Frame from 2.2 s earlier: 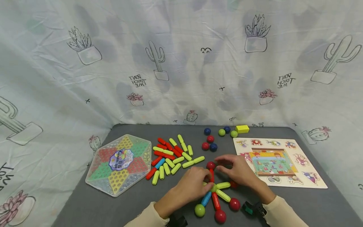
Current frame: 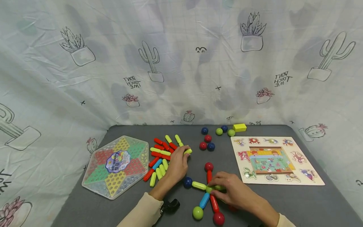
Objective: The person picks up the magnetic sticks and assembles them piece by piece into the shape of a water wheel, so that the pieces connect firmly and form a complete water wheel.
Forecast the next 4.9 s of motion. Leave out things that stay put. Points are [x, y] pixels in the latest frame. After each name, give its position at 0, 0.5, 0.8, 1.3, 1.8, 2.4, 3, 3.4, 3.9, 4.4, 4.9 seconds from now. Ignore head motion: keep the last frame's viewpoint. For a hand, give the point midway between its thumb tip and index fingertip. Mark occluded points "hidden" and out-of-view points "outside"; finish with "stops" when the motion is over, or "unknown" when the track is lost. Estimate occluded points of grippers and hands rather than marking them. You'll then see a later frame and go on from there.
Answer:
magnetic stick-and-ball wheel: [209, 189] [209, 189] [209, 189] [210, 187] [210, 186] [211, 181] [213, 181] [209, 185] stops
lime green magnetic stick: [187, 152] [191, 157] [195, 170] [196, 172] [195, 173] [193, 183] [195, 190] [194, 198] [194, 201] [194, 200] [195, 197]
lime green magnetic stick: [171, 171] [171, 171] [171, 171] [171, 171] [171, 171] [171, 171] [171, 171] [171, 171] [172, 176] [185, 170] [191, 173]
left hand: [188, 152] [193, 158] [196, 171] [197, 173] [196, 171] [192, 171] [178, 175] [166, 171] [173, 177] [185, 171] [191, 175]
right hand: [207, 193] [207, 194] [207, 193] [207, 183] [205, 185] [209, 184] [210, 185] [207, 188] [206, 190] [206, 190] [206, 185]

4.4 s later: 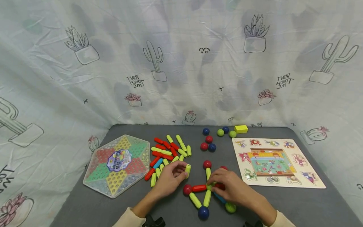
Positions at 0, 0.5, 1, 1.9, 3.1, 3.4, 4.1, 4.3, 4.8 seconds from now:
lime green magnetic stick: [195, 201] [196, 198] [196, 198] [208, 205] [220, 205] [220, 205] [220, 205] stops
lime green magnetic stick: [188, 170] [193, 173] [193, 175] [194, 187] [199, 198] [198, 198] [199, 198] [199, 199] [200, 202]
lime green magnetic stick: [154, 180] [154, 180] [154, 180] [154, 180] [156, 184] [162, 177] [192, 176] [192, 177] [194, 180]
left hand: [186, 172] [192, 176] [192, 180] [192, 180] [156, 185] [164, 180] [192, 175] [193, 177] [194, 182]
right hand: [207, 190] [208, 186] [204, 177] [208, 187] [207, 187] [207, 187] [206, 186] [205, 181] [201, 177]

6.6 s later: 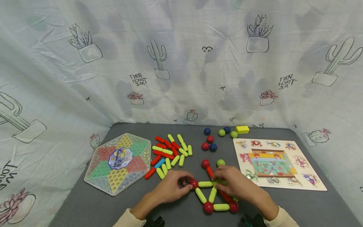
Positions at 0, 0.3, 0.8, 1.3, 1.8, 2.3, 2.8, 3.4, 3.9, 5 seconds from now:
lime green magnetic stick: [221, 207] [221, 208] [220, 210] [220, 210] [220, 210] [220, 210] [220, 210] [229, 204] [233, 199] [232, 199]
lime green magnetic stick: [201, 195] [200, 198] [199, 201] [198, 201] [198, 201] [198, 201] [198, 202] [208, 204] [217, 203] [216, 204]
lime green magnetic stick: [161, 173] [161, 174] [161, 176] [172, 172] [193, 178] [193, 178] [193, 178] [195, 186] [199, 190] [198, 190]
lime green magnetic stick: [164, 169] [164, 169] [164, 169] [164, 169] [164, 169] [164, 169] [164, 169] [164, 169] [164, 169] [190, 168]
left hand: [191, 185] [172, 183] [161, 177] [173, 175] [194, 176] [193, 181] [193, 181] [192, 177] [177, 180] [190, 167]

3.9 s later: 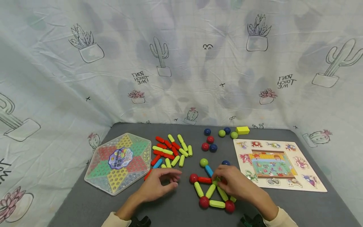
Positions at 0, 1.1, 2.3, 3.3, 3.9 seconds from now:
lime green magnetic stick: [217, 204] [216, 204] [221, 206] [235, 197] [233, 198]
lime green magnetic stick: [199, 190] [198, 190] [200, 196] [219, 202] [218, 203]
lime green magnetic stick: [164, 166] [190, 167] [196, 173] [200, 188] [199, 190]
red magnetic stick: [147, 176] [147, 176] [147, 176] hidden [154, 180]
left hand: [177, 180] [190, 167] [197, 168] [169, 181] [155, 181]

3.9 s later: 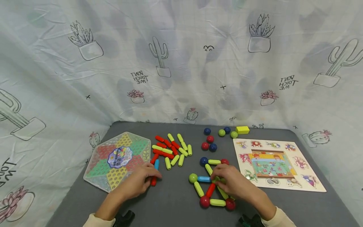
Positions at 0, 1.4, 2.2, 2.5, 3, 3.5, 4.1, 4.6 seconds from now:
lime green magnetic stick: [199, 189] [198, 190] [197, 190] [197, 190] [194, 191] [194, 192] [196, 196] [196, 196]
red magnetic stick: [154, 180] [197, 167] [197, 168] [197, 168] [194, 171] [193, 171] hidden hidden
lime green magnetic stick: [175, 160] [175, 160] [175, 160] [175, 160] hidden hidden [212, 173] [213, 177]
left hand: [154, 180] [197, 169] [196, 169] [195, 169] [179, 165] [180, 163] [211, 176] [213, 180]
right hand: [211, 184] [211, 185] [221, 158] [222, 158] [221, 159] stops

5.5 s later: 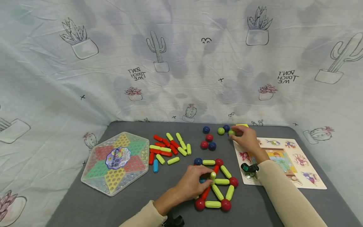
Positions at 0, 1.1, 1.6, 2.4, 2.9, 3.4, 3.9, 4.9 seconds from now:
lime green magnetic stick: [213, 204] [213, 204] [213, 204] [212, 205] [211, 211] [211, 213] [217, 208] [218, 208]
lime green magnetic stick: hidden hidden [193, 192] [193, 192] [191, 198] [190, 199] [195, 200] [196, 200]
red magnetic stick: hidden hidden [195, 167] [192, 171] [190, 176] stops
lime green magnetic stick: [173, 161] [173, 161] [174, 161] [175, 161] [194, 162] [198, 165] [194, 164] [195, 164]
green magnetic ball: [231, 133] [215, 171] [215, 172] [215, 173] [213, 177] [212, 179] [215, 175] [215, 175]
dark blue magnetic ball: [212, 146] [212, 146] [212, 146] [212, 146] [212, 146] [212, 146] [212, 146] [207, 152]
left hand: [214, 180] [213, 180] [199, 168] [175, 162] [192, 164] stops
right hand: [230, 133] [216, 169] [221, 159] [217, 160] [216, 162] [216, 157] [214, 145] [207, 151]

